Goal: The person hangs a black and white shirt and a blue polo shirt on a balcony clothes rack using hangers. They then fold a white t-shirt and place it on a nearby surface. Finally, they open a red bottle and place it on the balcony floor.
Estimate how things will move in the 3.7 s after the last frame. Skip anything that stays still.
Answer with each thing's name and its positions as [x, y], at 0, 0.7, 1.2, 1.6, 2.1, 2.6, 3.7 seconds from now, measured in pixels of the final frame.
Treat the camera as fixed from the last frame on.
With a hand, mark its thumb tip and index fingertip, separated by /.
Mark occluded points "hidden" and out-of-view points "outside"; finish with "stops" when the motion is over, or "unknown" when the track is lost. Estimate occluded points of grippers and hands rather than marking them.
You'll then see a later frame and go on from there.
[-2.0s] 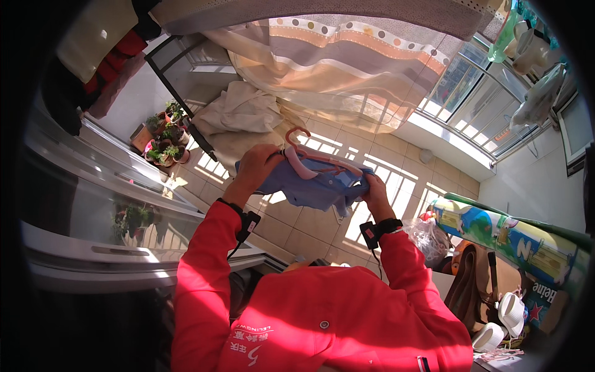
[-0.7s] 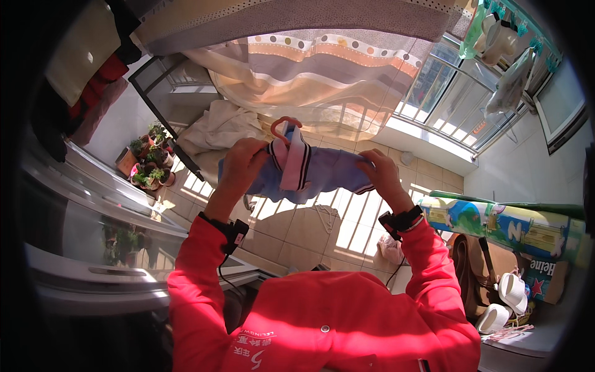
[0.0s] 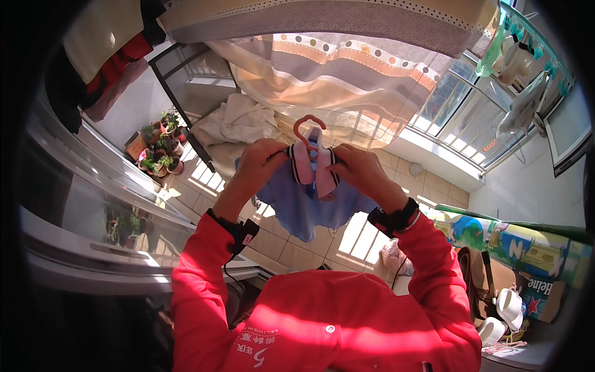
blue polo shirt: [311, 197] [305, 176] [298, 175] [294, 159] [309, 180] [321, 198] [261, 168]
pink plastic hanger: [310, 144] [311, 134] [301, 127] [292, 120] [303, 145] [312, 165] [243, 119]
left hand: [283, 157]/[285, 150] [263, 143]/[267, 133] [254, 136]/[257, 127] [246, 135]/[247, 127] [272, 161]/[269, 161] [279, 169]/[278, 167] [214, 134]/[209, 121]
right hand: [336, 168]/[337, 159] [343, 153]/[342, 147] [345, 143]/[343, 135] [345, 139]/[346, 130] [346, 170]/[343, 165] [353, 180]/[349, 177] [290, 140]/[286, 132]

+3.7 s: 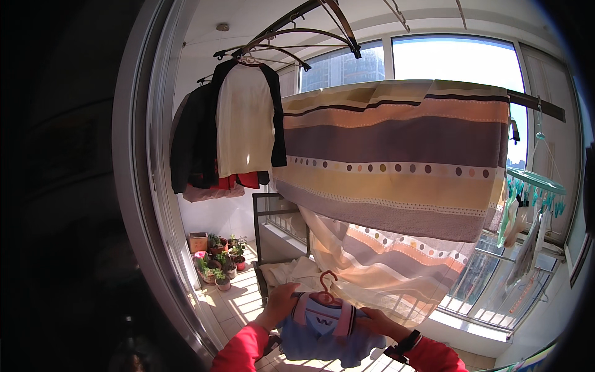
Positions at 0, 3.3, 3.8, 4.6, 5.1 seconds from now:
blue polo shirt: [325, 335] [286, 158] [298, 161] [258, 180] [258, 180]
pink plastic hanger: [325, 296] [270, 112] hidden hidden hidden
right hand: [356, 322]/[354, 315] [290, 117]/[303, 110] [298, 145]/[304, 144] [306, 243]/[309, 244] [324, 289]/[327, 292]

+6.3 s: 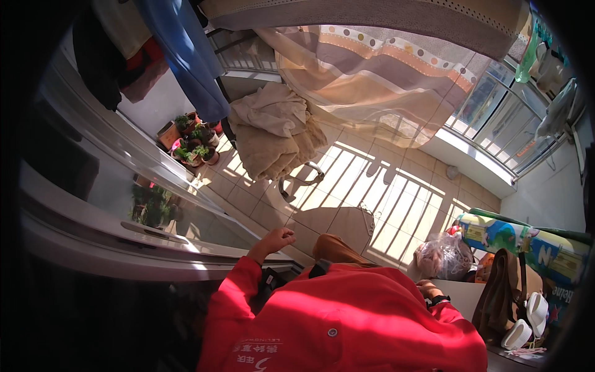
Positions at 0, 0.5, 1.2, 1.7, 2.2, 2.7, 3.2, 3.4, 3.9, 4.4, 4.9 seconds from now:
white t-shirt: [271, 110] [271, 110] [271, 110] [271, 110] [282, 79] [263, 83] [252, 88] [254, 78] [281, 150] [270, 231] [215, 292]
left hand: [294, 240]/[292, 234] [291, 271]/[286, 270] [283, 265]/[278, 265] [264, 163]/[256, 154] [257, 120]/[253, 122] [216, 124]/[215, 124] [232, 145]/[232, 141] [249, 129]/[247, 126] [275, 168]/[273, 162] [242, 283]/[242, 278] [190, 344]/[193, 345]
right hand: [412, 286]/[414, 288] [412, 278]/[415, 276] [399, 264]/[402, 263] [390, 241]/[393, 242] [385, 291]/[385, 294] [384, 232]/[385, 232] [365, 202]/[368, 202] [354, 193]/[358, 188] [305, 187]/[300, 179] [279, 193]/[278, 198] [188, 237]/[185, 237]

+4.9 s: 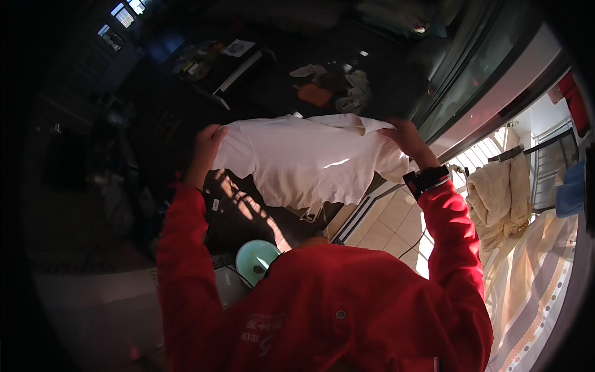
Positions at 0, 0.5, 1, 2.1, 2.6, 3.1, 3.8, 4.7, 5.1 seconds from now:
white t-shirt: [307, 160] [366, 119] [369, 142] [393, 139] [407, 125] [413, 112] [334, 95] [233, 43] [233, 17]
left hand: [227, 127]/[227, 129] [265, 109]/[267, 106] [282, 219]/[280, 214] [339, 182]/[344, 179] [346, 153]/[347, 155] [336, 105]/[331, 102] [230, 101]/[215, 95] [198, 41]/[190, 34] [178, 29]/[177, 33]
right hand: [384, 131]/[383, 124] [412, 150]/[415, 143] [390, 258]/[392, 252] [407, 182]/[405, 191] [419, 176]/[411, 177] [388, 189]/[379, 192] [364, 112]/[350, 115] [268, 42]/[266, 45] outside

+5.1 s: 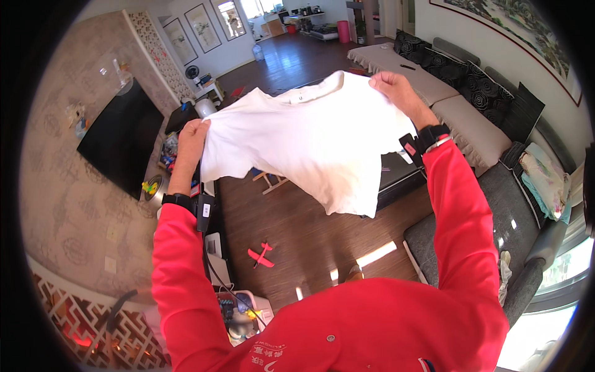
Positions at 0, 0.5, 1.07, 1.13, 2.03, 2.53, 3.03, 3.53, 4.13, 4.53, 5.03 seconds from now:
white t-shirt: [307, 139] [335, 81] [363, 69] [363, 70] [446, 84] [463, 86] [485, 105] [486, 112] [483, 109] [481, 113] [478, 120]
left hand: [206, 120]/[206, 126] [254, 49]/[260, 52] [294, 28]/[297, 30] [295, 26]/[297, 29] [387, 18]/[385, 19] [431, 29]/[428, 31] [454, 55]/[450, 57] [466, 64]/[463, 67] [462, 63]/[461, 65] [476, 70]/[477, 76] [473, 73]/[475, 77]
right hand: [370, 84]/[370, 88] [406, 41]/[403, 42] [437, 38]/[435, 43] [438, 38]/[437, 43] [505, 62]/[506, 62] [519, 80]/[518, 77] [520, 102]/[520, 103] [520, 122]/[519, 124] [504, 148]/[503, 144] [470, 147]/[467, 139] [463, 146]/[459, 135]

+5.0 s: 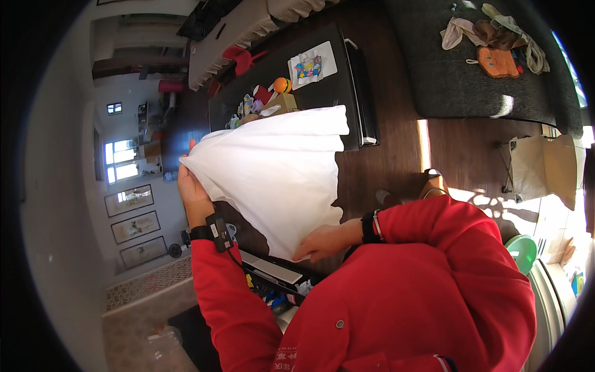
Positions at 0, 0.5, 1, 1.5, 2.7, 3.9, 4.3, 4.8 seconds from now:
white t-shirt: [277, 175] [260, 140] [261, 69] [264, 42] [274, 20] [452, 62] [513, 120] [507, 130]
left hand: [186, 155]/[195, 140] [177, 118]/[186, 102] [160, 55]/[168, 42] [181, 7]/[188, 1] outside [442, 56]/[441, 60] [464, 75]/[464, 77] [428, 38]/[425, 41]
right hand: [313, 261]/[296, 261] [307, 241]/[286, 238] [283, 191]/[262, 185] [267, 163]/[237, 159] [273, 135]/[245, 134] [471, 87]/[452, 74] [531, 140]/[529, 143] [530, 163]/[527, 165]

